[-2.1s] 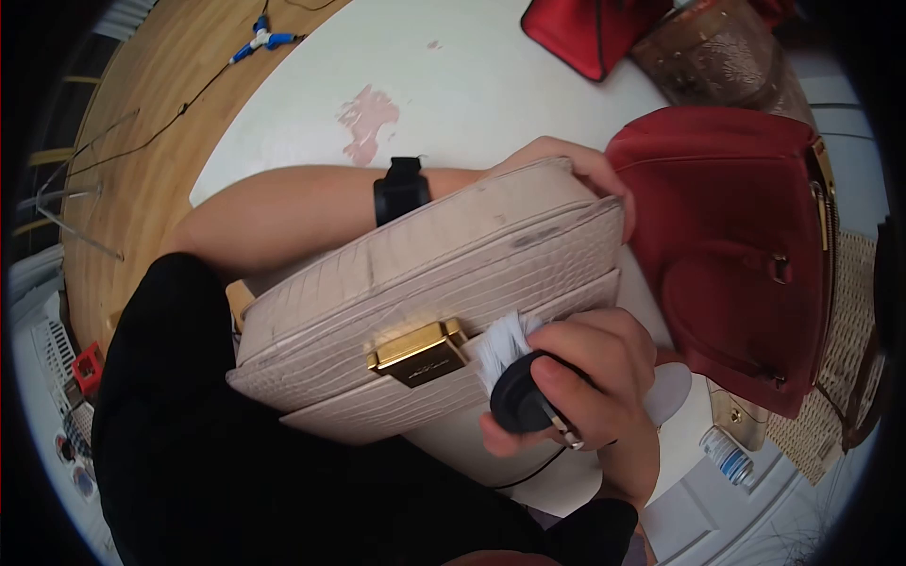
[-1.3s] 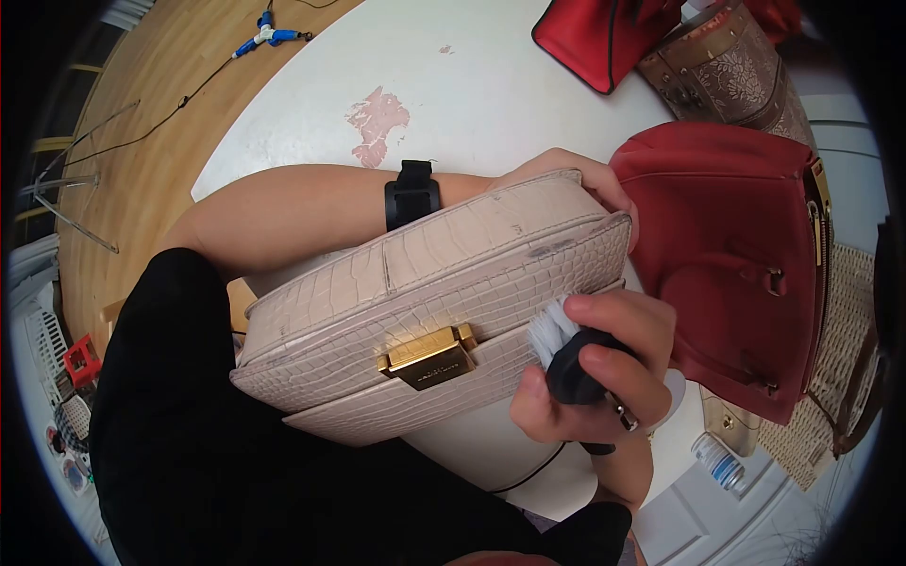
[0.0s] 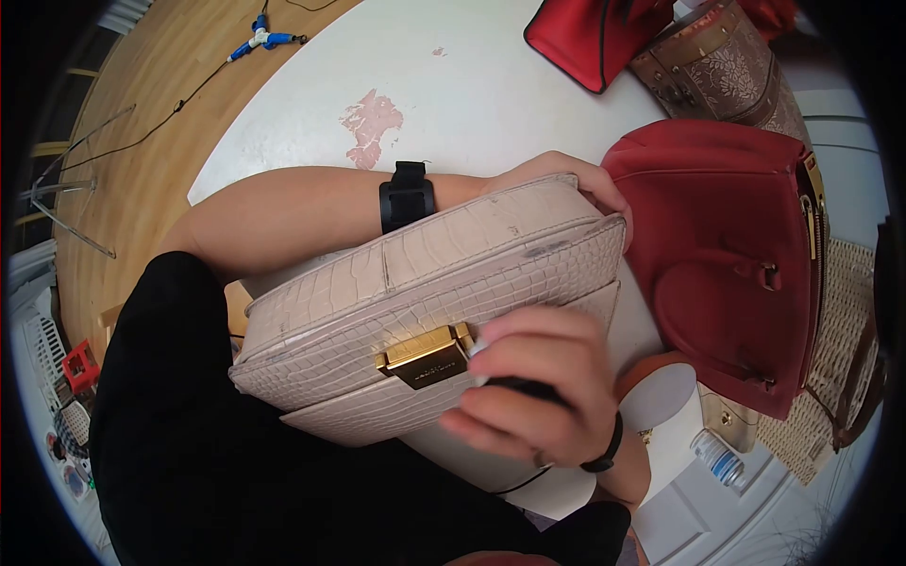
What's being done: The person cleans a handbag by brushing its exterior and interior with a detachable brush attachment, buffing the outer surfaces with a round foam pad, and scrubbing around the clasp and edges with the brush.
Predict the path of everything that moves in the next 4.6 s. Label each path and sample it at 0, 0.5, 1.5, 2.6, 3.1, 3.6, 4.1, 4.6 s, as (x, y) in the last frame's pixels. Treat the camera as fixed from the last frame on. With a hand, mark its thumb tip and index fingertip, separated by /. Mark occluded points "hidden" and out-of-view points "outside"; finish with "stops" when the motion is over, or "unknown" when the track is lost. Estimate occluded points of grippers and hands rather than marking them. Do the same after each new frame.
black brush attachment with white bristles: (521, 382) (528, 390) (636, 269) (589, 361) (589, 355) stops
left hand: (602, 213)/(603, 247) (614, 206)/(611, 247) (606, 173)/(588, 216) (577, 250)/(588, 278) stops
right hand: (462, 398)/(471, 398) (487, 398)/(499, 394) (638, 241)/(646, 225) (577, 326)/(583, 315) (574, 322)/(580, 311) (575, 326)/(582, 312) (577, 327)/(586, 312) (570, 327)/(579, 309)

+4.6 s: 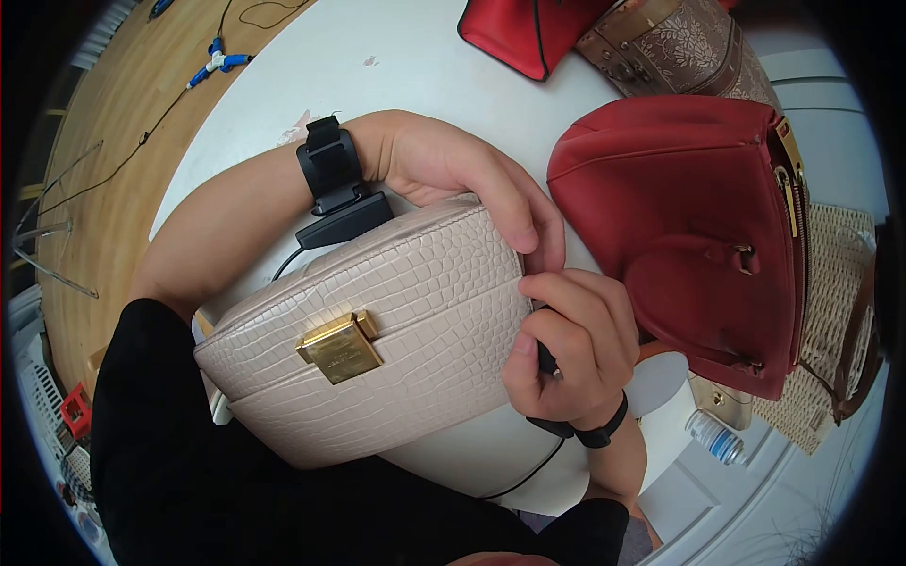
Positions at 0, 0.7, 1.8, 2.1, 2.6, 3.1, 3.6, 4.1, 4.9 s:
black brush attachment with white bristles: (546, 357) (547, 355) (548, 340) (554, 333) (553, 338) (554, 348) (557, 331) (555, 339) (554, 348)
right hand: (524, 333)/(528, 316) (526, 332)/(531, 319) (525, 326)/(525, 296) (529, 323)/(528, 283) (527, 324)/(528, 287) (526, 324)/(532, 309) (530, 324)/(531, 283) (528, 318)/(529, 296) (525, 323)/(531, 312)

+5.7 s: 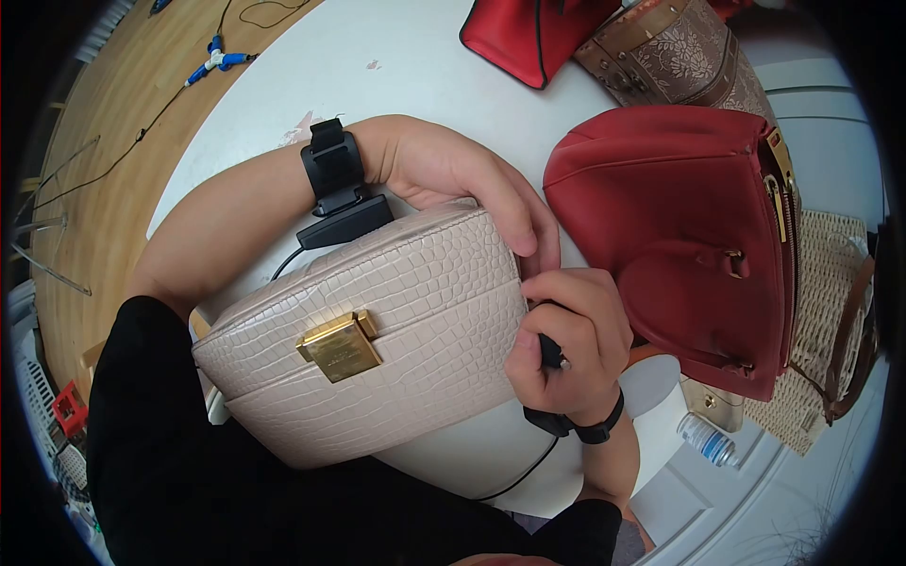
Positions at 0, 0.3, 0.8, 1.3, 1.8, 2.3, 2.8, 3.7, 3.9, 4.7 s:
black brush attachment with white bristles: (549, 350) (548, 349) (552, 350) (552, 348) (551, 348) (550, 349) (550, 347) (550, 348) (552, 346) (557, 332)
right hand: (526, 325)/(533, 315) (525, 324)/(532, 314) (525, 326)/(532, 316) (524, 323)/(532, 316) (525, 325)/(531, 313) (527, 325)/(530, 316) (525, 325)/(532, 314) (524, 323)/(530, 315) (525, 325)/(531, 313) (530, 319)/(546, 292)

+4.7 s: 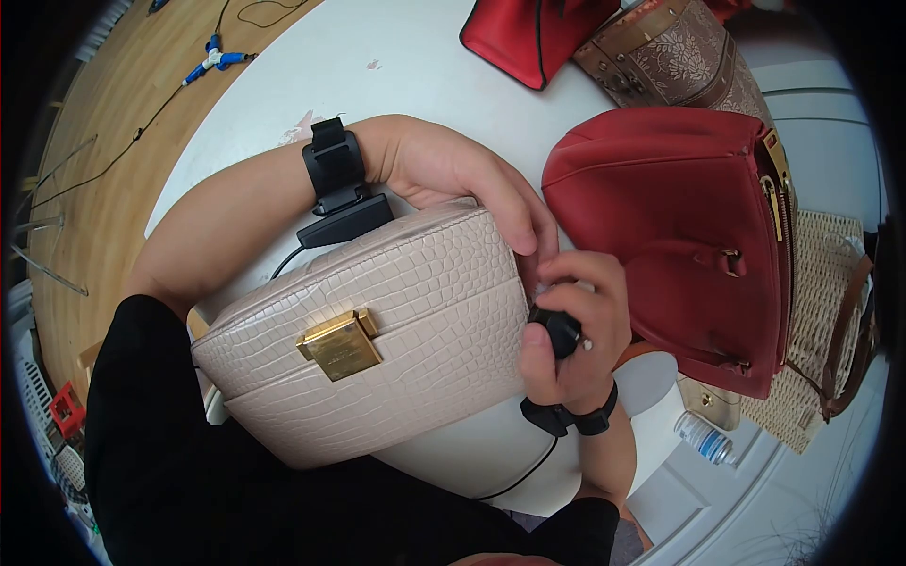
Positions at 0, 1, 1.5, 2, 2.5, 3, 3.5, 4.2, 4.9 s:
pale pink crocodile-texture handbag: (374, 333) (396, 336) stops
black brush attachment with white bristles: (556, 330) (565, 334) (566, 316) (561, 319) (559, 307) (560, 304) (577, 337) (556, 303) (553, 330)
left hand: (521, 253)/(531, 274) (523, 260)/(543, 277) (525, 259)/(542, 272) (520, 258)/(528, 279) (522, 254)/(526, 273) (522, 253)/(526, 270) (525, 253)/(521, 280) (527, 245)/(521, 269) (522, 253)/(511, 275)
right hand: (530, 317)/(546, 290) (558, 332)/(564, 302) (558, 323)/(555, 286) (567, 305)/(569, 273) (566, 286)/(572, 262) (561, 284)/(579, 259) (578, 371)/(600, 312) (556, 286)/(570, 260) (553, 316)/(560, 285)

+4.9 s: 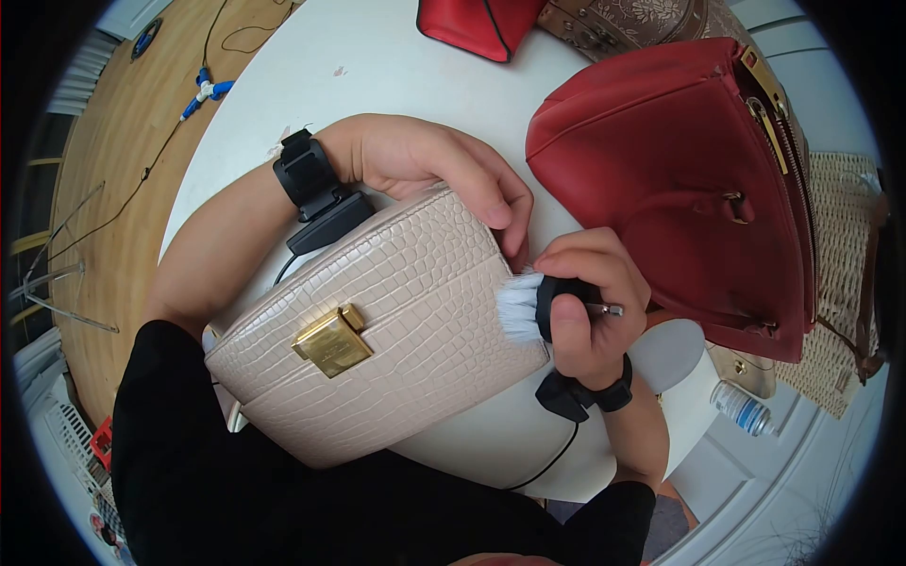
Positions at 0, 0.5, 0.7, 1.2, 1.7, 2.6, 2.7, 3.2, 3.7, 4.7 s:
black brush attachment with white bristles: (545, 307) (548, 282) (551, 262) (544, 306) (545, 261) (547, 276) (548, 262) (541, 305) (553, 268) (557, 234)
left hand: (497, 229)/(498, 255) (503, 226)/(505, 250) (498, 228)/(497, 253) (498, 228)/(498, 253) (503, 226)/(504, 250) (504, 222)/(508, 248) (500, 225)/(505, 250) (500, 227)/(503, 251) (501, 221)/(503, 249) (518, 218)/(512, 238)
right hand: (543, 292)/(546, 258) (552, 255)/(556, 236) (552, 240)/(560, 221) (545, 284)/(544, 259) (548, 235)/(550, 223) (554, 248)/(550, 234) (557, 238)/(553, 224) (544, 280)/(537, 260) (559, 242)/(551, 230) (552, 239)/(565, 194)

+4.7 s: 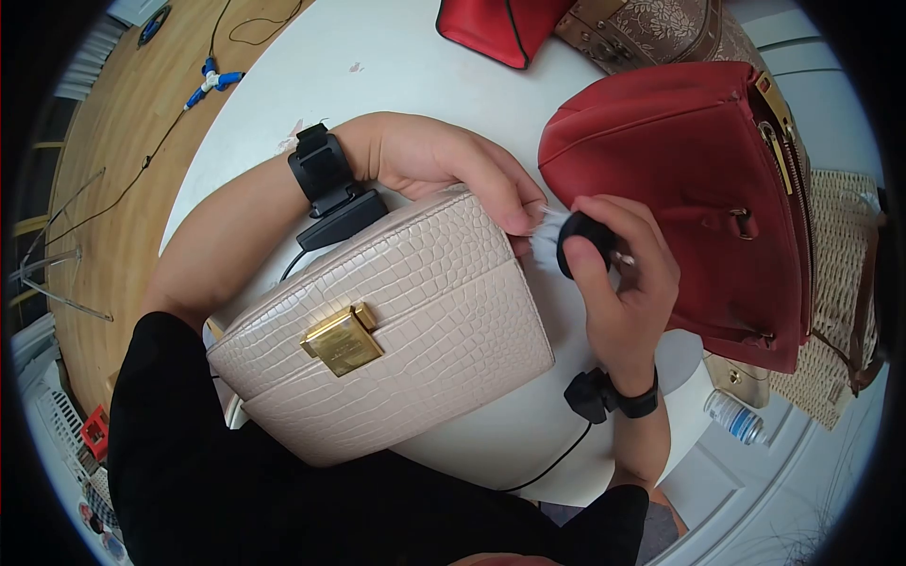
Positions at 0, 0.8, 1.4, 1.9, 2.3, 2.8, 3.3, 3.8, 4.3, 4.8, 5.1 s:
pale pink crocodile-texture handbag: (385, 328) (382, 329) (381, 329) (384, 330) (395, 326) (427, 345) (454, 344) (443, 347) (456, 348) (461, 346) (448, 339)
black brush attachment with white bristles: (571, 242) (590, 252) (563, 305) (558, 263) (559, 259) (553, 266) (558, 234) (563, 259) (550, 315) (534, 297) (547, 314)
left hand: (536, 225)/(528, 244) (540, 219)/(514, 241) (542, 218)/(519, 238) (528, 213)/(536, 228) (542, 204)/(519, 230) (505, 262)/(553, 242) (458, 266)/(565, 191) (437, 282)/(551, 190) (428, 271)/(564, 191) (416, 250)/(541, 230) (405, 225)/(535, 204)
right hand: (566, 246)/(581, 203) (562, 257)/(580, 219) (614, 307)/(585, 246) (590, 237)/(561, 211) (590, 236)/(565, 209) (579, 232)/(563, 216) (577, 241)/(571, 210) (593, 237)/(562, 231) (561, 274)/(545, 287) (565, 245)/(557, 260) (562, 261)/(558, 278)

